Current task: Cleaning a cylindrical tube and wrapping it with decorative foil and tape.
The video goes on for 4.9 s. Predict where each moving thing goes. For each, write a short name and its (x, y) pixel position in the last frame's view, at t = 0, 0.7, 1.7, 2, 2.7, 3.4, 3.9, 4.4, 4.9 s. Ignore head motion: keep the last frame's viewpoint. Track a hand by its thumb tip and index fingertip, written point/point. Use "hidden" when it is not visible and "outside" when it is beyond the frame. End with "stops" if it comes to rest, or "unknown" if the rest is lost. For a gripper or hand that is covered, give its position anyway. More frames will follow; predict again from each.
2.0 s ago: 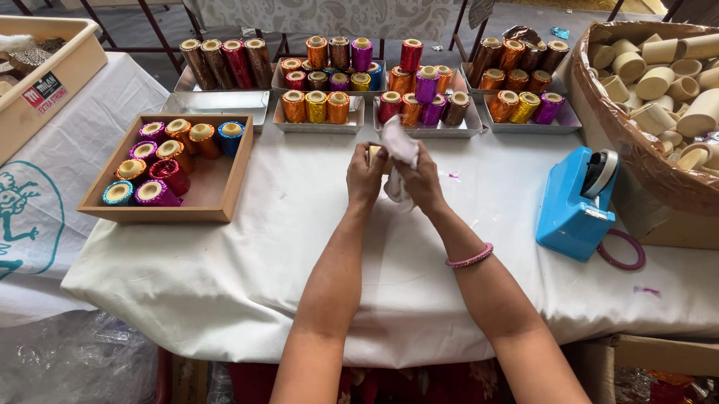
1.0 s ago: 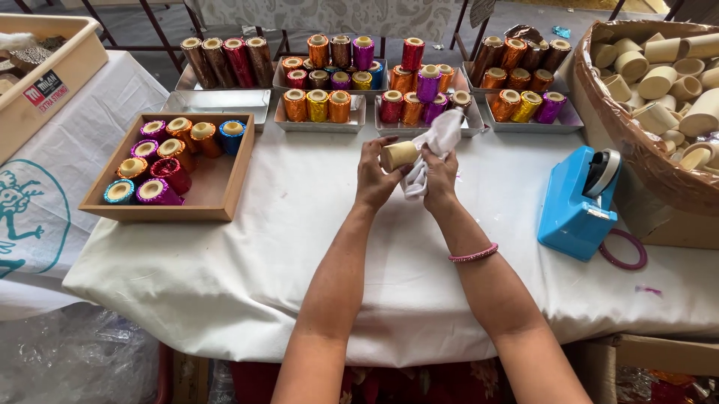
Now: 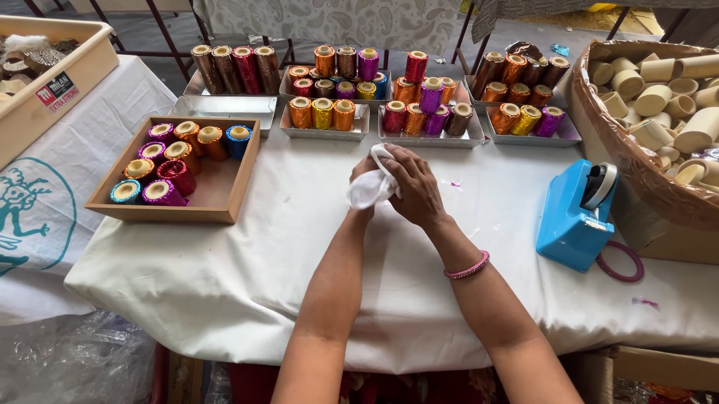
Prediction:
beige cylindrical tube: hidden (403, 166) (387, 169) (389, 165) (400, 165) (390, 171) (387, 168) (386, 183) (388, 173)
white cloth: (373, 183) (418, 166) (398, 156) (417, 164) (416, 180) (405, 167) (399, 183) (391, 171) (401, 179)
left hand: (388, 164)/(388, 153) (409, 174)/(403, 152) (368, 146)/(382, 156) (374, 148)/(379, 163) (383, 152)/(391, 145) (377, 147)/(385, 174) (370, 146)/(382, 164) (380, 157)/(392, 178) (376, 147)/(384, 166)
right hand: (385, 182)/(382, 156) (418, 154)/(417, 149) (398, 160)/(419, 147) (409, 171)/(404, 165) (413, 166)/(410, 155) (402, 170)/(407, 148) (396, 172)/(398, 161) (396, 176)/(389, 162) (403, 176)/(402, 156)

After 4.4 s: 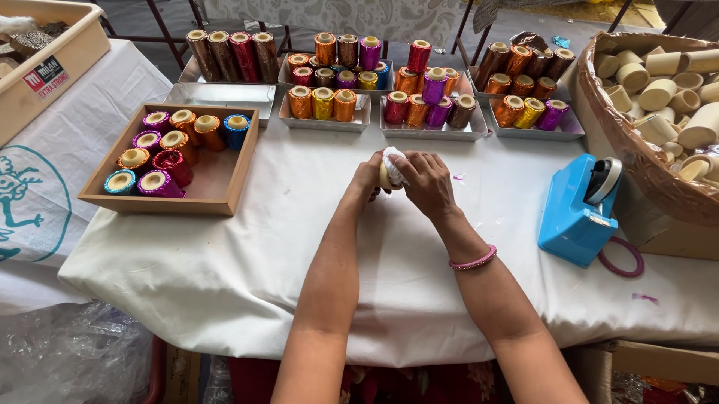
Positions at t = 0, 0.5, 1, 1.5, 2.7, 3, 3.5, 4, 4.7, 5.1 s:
beige cylindrical tube: (386, 176) (389, 166) (384, 152) (378, 154) (403, 159) (389, 148) (379, 156) (399, 168) (390, 167) (389, 167)
white cloth: (393, 164) (402, 172) (398, 194) (393, 177) (406, 194) (420, 171) (396, 154) (407, 183) (402, 168) (402, 168)
left hand: (381, 150)/(393, 172) (377, 140)/(385, 158) (380, 142)/(372, 137) (367, 140)/(364, 147) (409, 157)/(398, 148) (388, 145)/(373, 138) (364, 138)/(370, 144) (395, 148)/(390, 151) (385, 143)/(387, 159) (383, 142)/(387, 159)
right hand: (398, 169)/(392, 155) (404, 169)/(404, 149) (401, 158)/(384, 172) (388, 175)/(389, 163) (420, 144)/(410, 147) (404, 150)/(423, 138) (392, 170)/(392, 148) (409, 153)/(403, 148) (397, 165)/(402, 145) (396, 164)/(401, 146)

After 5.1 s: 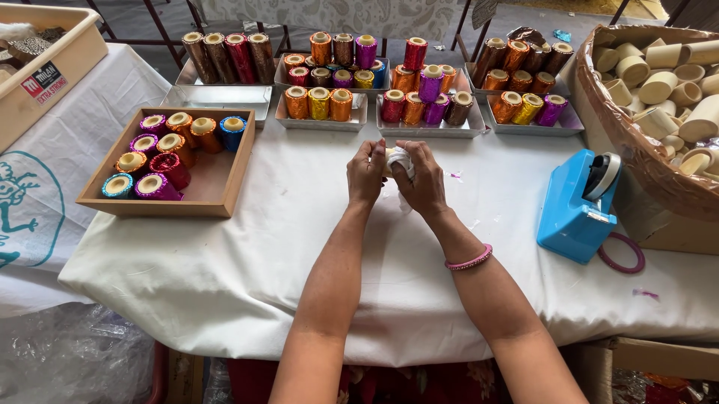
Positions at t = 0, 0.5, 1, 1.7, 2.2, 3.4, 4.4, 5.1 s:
beige cylindrical tube: (388, 164) (400, 165) (398, 164) (402, 155) (385, 148) (398, 150) (387, 153) (398, 151)
white cloth: (400, 165) (409, 183) (409, 176) (416, 170) (405, 161) (413, 156) (402, 157) (405, 172)
left hand: (381, 140)/(385, 156) (397, 148)/(391, 148) (390, 147)/(394, 148) (410, 164)/(395, 141) (374, 136)/(375, 141) (413, 162)/(391, 133) (400, 155)/(381, 143) (407, 154)/(391, 135)
right hand: (395, 161)/(399, 142) (411, 147)/(405, 147) (407, 154)/(408, 144) (422, 142)/(423, 138) (390, 157)/(404, 138) (422, 142)/(418, 138) (406, 148)/(407, 138) (424, 142)/(411, 137)

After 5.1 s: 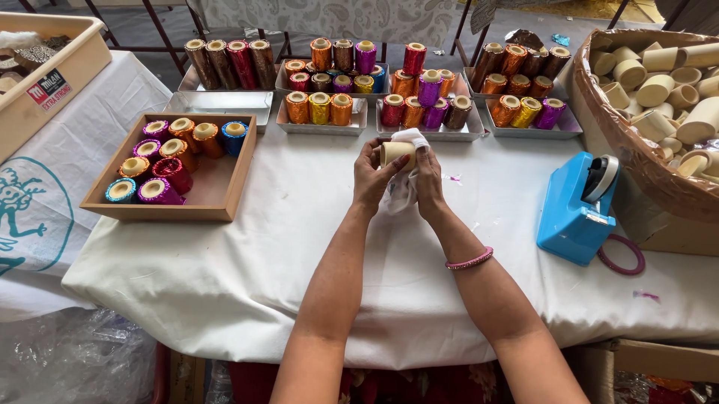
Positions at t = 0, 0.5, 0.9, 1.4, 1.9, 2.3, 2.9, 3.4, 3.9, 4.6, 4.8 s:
beige cylindrical tube: (398, 155) (390, 154) (397, 157) (401, 159) (365, 149) (364, 154) (369, 158) (395, 155) (446, 189) stops
white cloth: (404, 175) (409, 163) (408, 171) (414, 162) (411, 159) (403, 166) (465, 186) stops
left hand: (406, 157)/(390, 139) (396, 151)/(384, 140) (404, 157)/(390, 139) (402, 156)/(395, 142) (381, 155)/(349, 130) (369, 166)/(357, 135) (372, 173)/(358, 137) (405, 168)/(387, 143) (447, 210)/(451, 174) (443, 207)/(442, 172) (444, 207)/(442, 171)
right hand: (423, 145)/(410, 141) (415, 149)/(412, 147) (418, 155)/(415, 141) (421, 151)/(420, 146) (386, 173)/(399, 155) (374, 231)/(383, 222) (370, 271)/(370, 268) (451, 157)/(463, 164) outside (684, 391)/outside (686, 398)/(696, 399)

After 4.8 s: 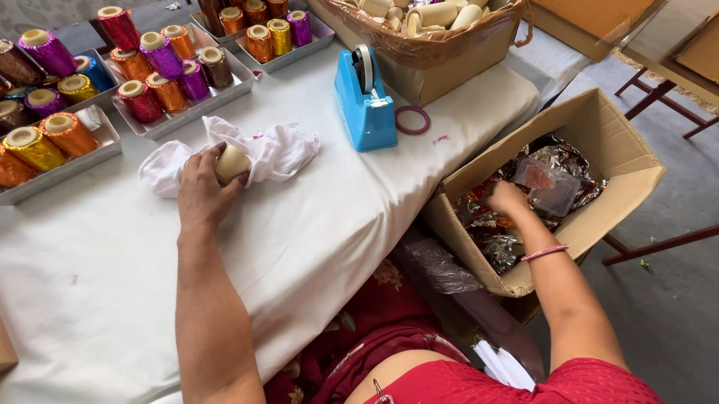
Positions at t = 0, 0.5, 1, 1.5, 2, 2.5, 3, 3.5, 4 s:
beige cylindrical tube: (233, 163) (235, 161) (164, 166) (70, 171) (185, 180) (165, 172) (183, 182) (191, 183) (201, 213)
orange and silver foil sheet: (489, 200) (514, 204) (121, 309) (194, 236) (201, 225) (190, 183) (195, 226) (175, 210) (163, 198)
left hand: (248, 180)/(221, 147) (253, 178)/(223, 144) (180, 162)/(159, 164) (49, 183)/(83, 161) (185, 174)/(187, 175) (189, 181)/(149, 168) (206, 202)/(178, 169) (153, 208)/(137, 184) (113, 176)/(100, 173)
right hand: (488, 196)/(493, 193) (522, 152)/(523, 154) (292, 154)/(285, 156) (207, 151)/(210, 155) (206, 167)/(206, 167) (233, 176)/(216, 143) (204, 215)/(197, 202) (210, 199)/(182, 166) (221, 230)/(191, 199)

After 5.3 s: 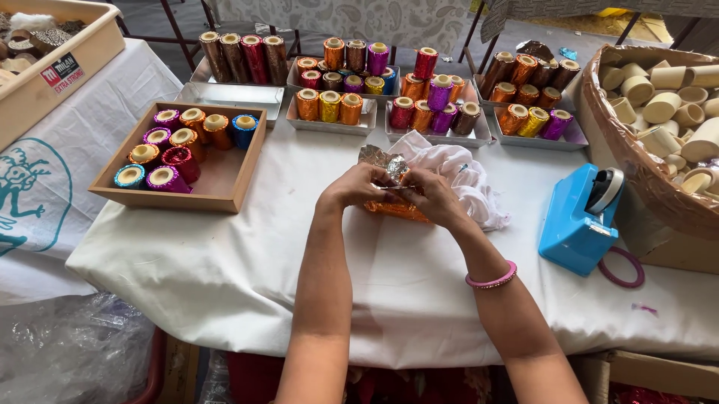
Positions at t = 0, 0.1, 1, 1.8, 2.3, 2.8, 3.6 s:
left hand: (390, 197)/(393, 188) (389, 193)/(392, 187) (389, 195)/(383, 176) (396, 192)/(393, 182) (397, 205)/(394, 190) (397, 202)/(386, 195) (394, 193)/(384, 190)
right hand: (401, 192)/(403, 187) (402, 191)/(404, 185) (396, 208)/(397, 188) (399, 206)/(403, 159) (432, 167)/(439, 156) (404, 193)/(404, 190) (405, 188)/(406, 183)

